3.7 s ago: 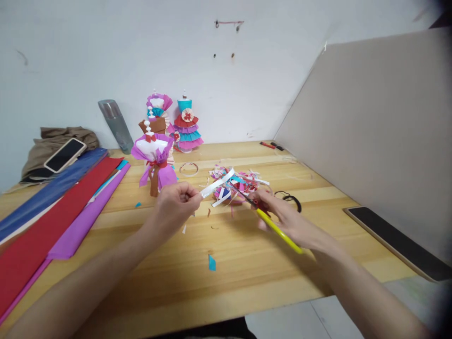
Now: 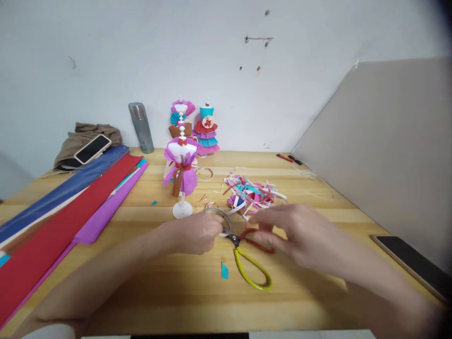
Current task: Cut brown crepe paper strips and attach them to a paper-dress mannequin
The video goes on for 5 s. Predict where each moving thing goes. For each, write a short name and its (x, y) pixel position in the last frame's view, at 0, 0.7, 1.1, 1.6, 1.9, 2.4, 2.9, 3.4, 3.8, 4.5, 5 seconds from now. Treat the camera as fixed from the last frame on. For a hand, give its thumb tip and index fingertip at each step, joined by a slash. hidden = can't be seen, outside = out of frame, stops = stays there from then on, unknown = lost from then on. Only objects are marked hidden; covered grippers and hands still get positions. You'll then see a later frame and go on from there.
scissors with red and yellow handles: (244, 250) (234, 249) stops
small piece of white tape: hidden (183, 195) (185, 187) (181, 172) (181, 172) (182, 175) (181, 171) (179, 171) hidden hidden hidden
right hand: (254, 230)/(253, 236) (185, 198)/(186, 198) (189, 187)/(191, 196) (188, 174)/(190, 183) (189, 174)/(190, 183) (189, 175)/(190, 184) (189, 172)/(191, 182) (188, 171)/(189, 180) (187, 170)/(190, 178) (188, 169)/(195, 175) (190, 169)/(202, 171)

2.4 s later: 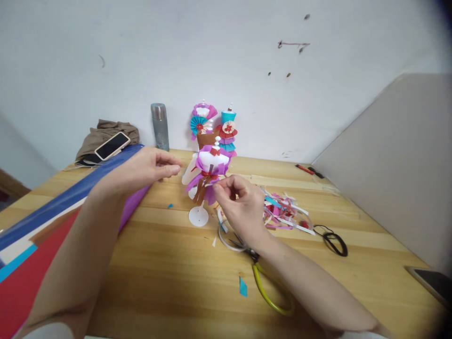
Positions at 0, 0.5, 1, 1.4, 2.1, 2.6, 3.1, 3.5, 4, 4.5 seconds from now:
left hand: (184, 172)/(183, 175) (201, 187)/(212, 168) (202, 182)/(205, 170) (207, 181)/(207, 174) (208, 177)/(203, 179) (213, 181)/(209, 169) stops
right hand: (218, 185)/(218, 194) (216, 181)/(217, 192) (214, 179)/(216, 189) (214, 179)/(217, 187) (215, 177)/(223, 184) (217, 177)/(230, 181) (216, 178)/(228, 183) stops

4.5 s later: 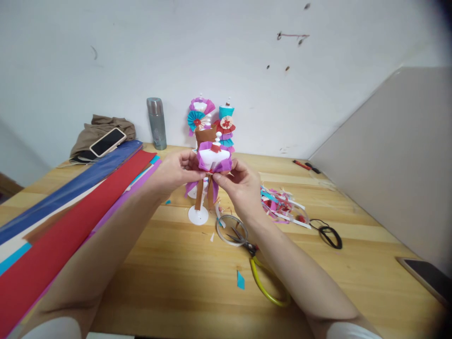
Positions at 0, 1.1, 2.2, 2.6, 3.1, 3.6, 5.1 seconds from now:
left hand: (210, 177)/(207, 165) (211, 175)/(208, 165) (212, 176)/(209, 165) (212, 176)/(208, 167) (213, 176)/(210, 166) (214, 179)/(209, 168) (212, 179)/(205, 179)
right hand: (214, 174)/(223, 176) (212, 181)/(213, 191) (215, 174)/(219, 183) (219, 174)/(226, 179) (217, 177)/(217, 182) (217, 180)/(217, 188) (218, 175)/(221, 180)

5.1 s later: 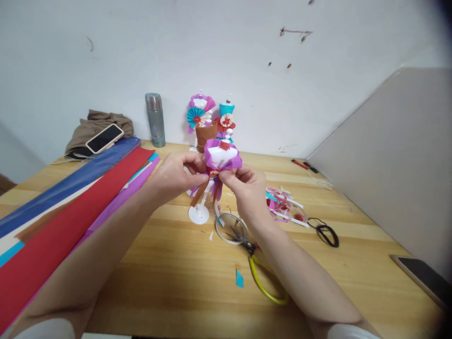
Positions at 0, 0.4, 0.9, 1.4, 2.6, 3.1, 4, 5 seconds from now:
left hand: (212, 177)/(205, 177) (213, 171)/(196, 179) (209, 168)/(192, 169) (212, 171)/(205, 146) (213, 171)/(201, 133) (209, 170)/(201, 134) (214, 170)/(203, 134) (215, 172)/(208, 136)
right hand: (219, 173)/(221, 178) (216, 173)/(219, 179) (215, 174)/(215, 178) (217, 174)/(217, 179) (214, 178)/(217, 180) (221, 180)/(220, 185) (217, 174)/(220, 182) (222, 169)/(232, 182)

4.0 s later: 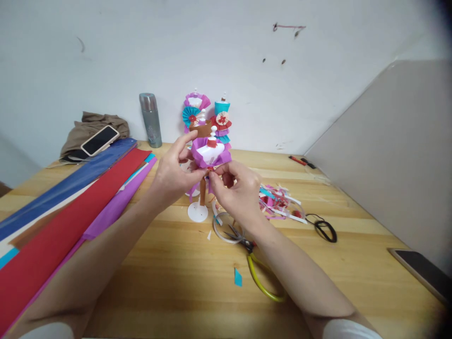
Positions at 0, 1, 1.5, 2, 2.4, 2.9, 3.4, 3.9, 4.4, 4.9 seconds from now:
left hand: (209, 170)/(198, 134) (210, 172)/(202, 136) (209, 172)/(203, 136) (208, 171)/(200, 135) (209, 171)/(199, 133) (210, 174)/(202, 133) (209, 176)/(198, 126) (209, 172)/(203, 138) (210, 172)/(204, 141) (207, 179)/(207, 142)
right hand: (212, 173)/(215, 182) (217, 168)/(228, 181) (209, 171)/(220, 171) (205, 170)/(217, 141) (205, 170)/(216, 141) (206, 169)/(217, 142) (204, 168)/(215, 144) (204, 168)/(214, 146) (211, 171)/(212, 150) (205, 169)/(213, 148)

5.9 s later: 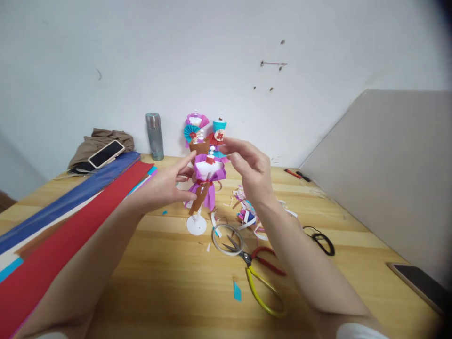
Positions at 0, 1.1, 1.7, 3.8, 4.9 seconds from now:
mannequin in purple and white paper dress: hidden (185, 185) (183, 184) (185, 176) hidden
mannequin in brown and cream paper dress: (200, 148) hidden hidden (239, 141) (238, 140)
right hand: (226, 155)/(221, 144) (186, 149)/(201, 155) (176, 140)/(196, 156) (244, 115)/(242, 116) (246, 113)/(245, 115)

